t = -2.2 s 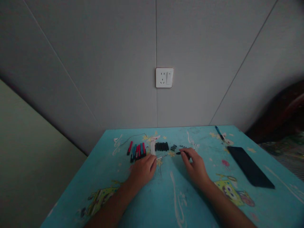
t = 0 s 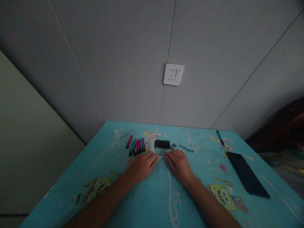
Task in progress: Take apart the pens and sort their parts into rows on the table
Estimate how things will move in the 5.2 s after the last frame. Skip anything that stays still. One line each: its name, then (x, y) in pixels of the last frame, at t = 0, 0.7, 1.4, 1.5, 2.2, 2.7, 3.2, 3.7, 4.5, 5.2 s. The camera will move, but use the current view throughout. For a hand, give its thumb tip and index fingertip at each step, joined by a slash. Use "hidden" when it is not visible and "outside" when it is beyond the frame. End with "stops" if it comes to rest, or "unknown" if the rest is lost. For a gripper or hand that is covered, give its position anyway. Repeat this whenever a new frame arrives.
white pen barrel: hidden hidden hidden hidden hidden hidden hidden hidden (156, 162) (167, 155)
thin white ink refill: (160, 157) (160, 155) (161, 155) (160, 156) (160, 155) (147, 144) (148, 148) (150, 146) hidden hidden
left hand: (156, 159)/(157, 160) (156, 158)/(156, 159) (155, 158)/(155, 158) (155, 158)/(155, 158) (155, 157)/(156, 157) (147, 150)/(143, 154) (151, 154)/(146, 154) (149, 155)/(150, 154) (156, 155)/(158, 153) (160, 163)/(162, 163)
right hand: (167, 158)/(164, 156) (175, 148)/(173, 146) (172, 149)/(171, 149) (173, 148)/(173, 148) (167, 154)/(166, 153) (171, 154)/(168, 148) (170, 155)/(166, 152) (170, 156)/(166, 153) (159, 166)/(157, 168) (172, 155)/(170, 150)

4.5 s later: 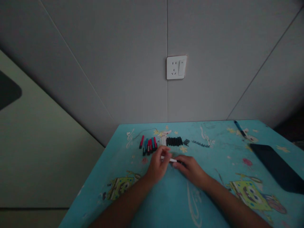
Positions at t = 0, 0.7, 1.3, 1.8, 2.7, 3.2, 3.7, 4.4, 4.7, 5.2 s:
white pen barrel: (170, 160) (180, 152) (181, 150) (165, 144) (161, 144) hidden hidden hidden hidden hidden
left hand: (169, 153)/(171, 151) (174, 160)/(176, 160) (151, 141)/(152, 139) (151, 141)/(153, 141) (161, 147)/(161, 148) (161, 150)/(159, 152) (162, 148)/(161, 139) (160, 149)/(161, 140) (161, 149)/(161, 141) (161, 150)/(161, 143)
right hand: (174, 164)/(172, 166) (186, 152)/(183, 147) (183, 155)/(179, 148) (167, 150)/(162, 144) (164, 148)/(161, 145) (161, 152)/(160, 151) (225, 137)/(225, 137) (220, 141)/(218, 140) (220, 142)/(218, 138) (224, 140)/(222, 136)

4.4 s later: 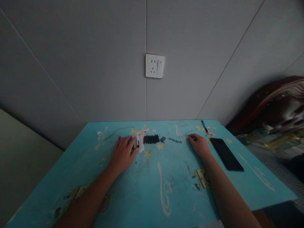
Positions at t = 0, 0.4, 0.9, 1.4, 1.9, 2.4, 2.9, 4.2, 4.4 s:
blue pen: (205, 127) (205, 127) (205, 127) (196, 122) (186, 117) (152, 159) (149, 160) stops
left hand: (137, 148)/(138, 139) (137, 148)/(138, 140) (137, 149)/(138, 142) (136, 149)/(138, 143) (140, 150)/(144, 142) (152, 164)/(150, 162) (148, 163)/(146, 164) (146, 163)/(148, 162) (147, 164)/(148, 165)

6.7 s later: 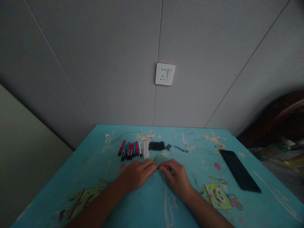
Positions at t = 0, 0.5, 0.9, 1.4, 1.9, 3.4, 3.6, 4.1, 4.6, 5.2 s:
right hand: (162, 167)/(160, 169) (162, 171)/(160, 169) (162, 171)/(160, 170) (162, 172)/(160, 172) (179, 161)/(176, 161) (162, 170)/(158, 163) (162, 168)/(157, 167) (163, 167)/(162, 171) (162, 170)/(161, 168) (161, 171)/(159, 169)

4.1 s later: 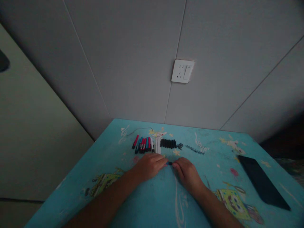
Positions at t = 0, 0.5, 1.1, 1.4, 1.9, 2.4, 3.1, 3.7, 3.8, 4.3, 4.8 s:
blue pen: (169, 163) (168, 164) (168, 165) (168, 165) (168, 162) (163, 157) hidden hidden hidden hidden hidden
black pen grip: (171, 163) (173, 164) (173, 165) (173, 166) (177, 162) (185, 157) (194, 149) (182, 143) (185, 142) (179, 140) (178, 143)
left hand: (166, 166)/(166, 162) (166, 167)/(166, 164) (166, 167)/(166, 164) (165, 167)/(166, 164) (162, 165)/(171, 160) (159, 162)/(167, 156) (159, 162)/(167, 158) (160, 163)/(167, 159) (161, 163)/(168, 159) (163, 165)/(168, 162) (162, 166)/(169, 163)
right hand: (174, 165)/(173, 168) (173, 167)/(172, 166) (172, 168)/(170, 166) (173, 168)/(171, 164) (177, 166)/(174, 162) (184, 161)/(180, 156) (192, 150)/(188, 146) (186, 141)/(186, 143) (187, 141)/(186, 143) (180, 141)/(177, 138) (181, 147)/(178, 140)

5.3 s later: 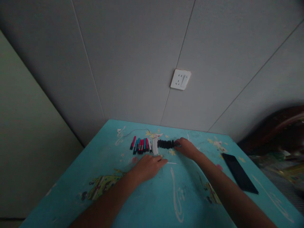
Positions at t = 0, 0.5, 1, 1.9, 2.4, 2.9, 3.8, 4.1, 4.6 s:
thin white ink refill: (171, 163) (171, 163) (170, 162) (169, 160) (172, 161) (153, 147) (153, 145) (153, 145) hidden
left hand: (161, 165)/(166, 162) (160, 165)/(166, 162) (160, 164)/(166, 161) (163, 165)/(166, 160) (165, 168)/(163, 168) (152, 152)/(149, 155) (152, 154)/(154, 150) (151, 153)/(152, 149) (159, 153)/(163, 148)
right hand: (176, 147)/(176, 144) (177, 145)/(177, 143) (183, 149)/(179, 145) (177, 160)/(175, 161) (182, 157)/(179, 155) (184, 158)/(179, 155) (180, 161)/(175, 160) (179, 161)/(175, 160) (176, 165)/(172, 161)

